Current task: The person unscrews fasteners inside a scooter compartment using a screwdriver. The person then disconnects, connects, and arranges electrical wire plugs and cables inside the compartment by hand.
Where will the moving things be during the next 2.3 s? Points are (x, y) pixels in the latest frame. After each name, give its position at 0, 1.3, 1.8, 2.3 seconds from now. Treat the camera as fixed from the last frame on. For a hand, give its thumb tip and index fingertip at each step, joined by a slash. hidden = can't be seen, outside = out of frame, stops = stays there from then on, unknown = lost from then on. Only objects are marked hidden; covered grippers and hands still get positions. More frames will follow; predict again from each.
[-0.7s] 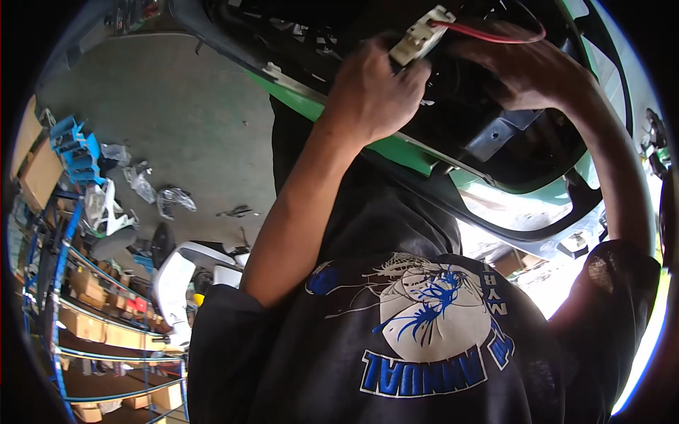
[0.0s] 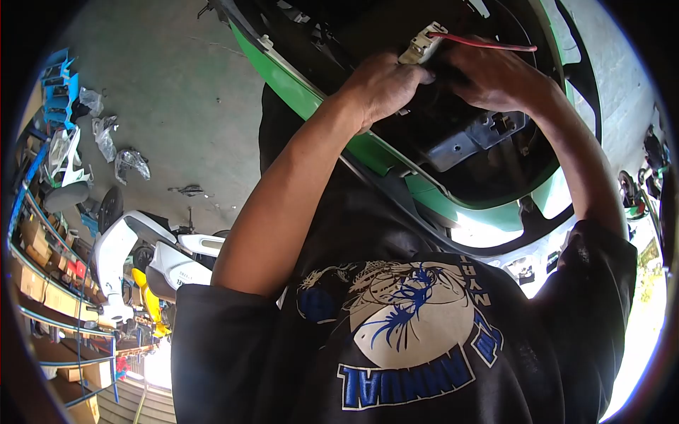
white connector with red wire: (423, 45) (430, 53) (410, 34) (419, 65)
left hand: (432, 78)/(421, 80) (448, 93)/(437, 100) (409, 54)/(396, 36) (412, 86)/(398, 65)
right hand: (457, 84)/(444, 61) (466, 80)/(445, 66) (443, 46)/(433, 36) (494, 201)/(511, 183)

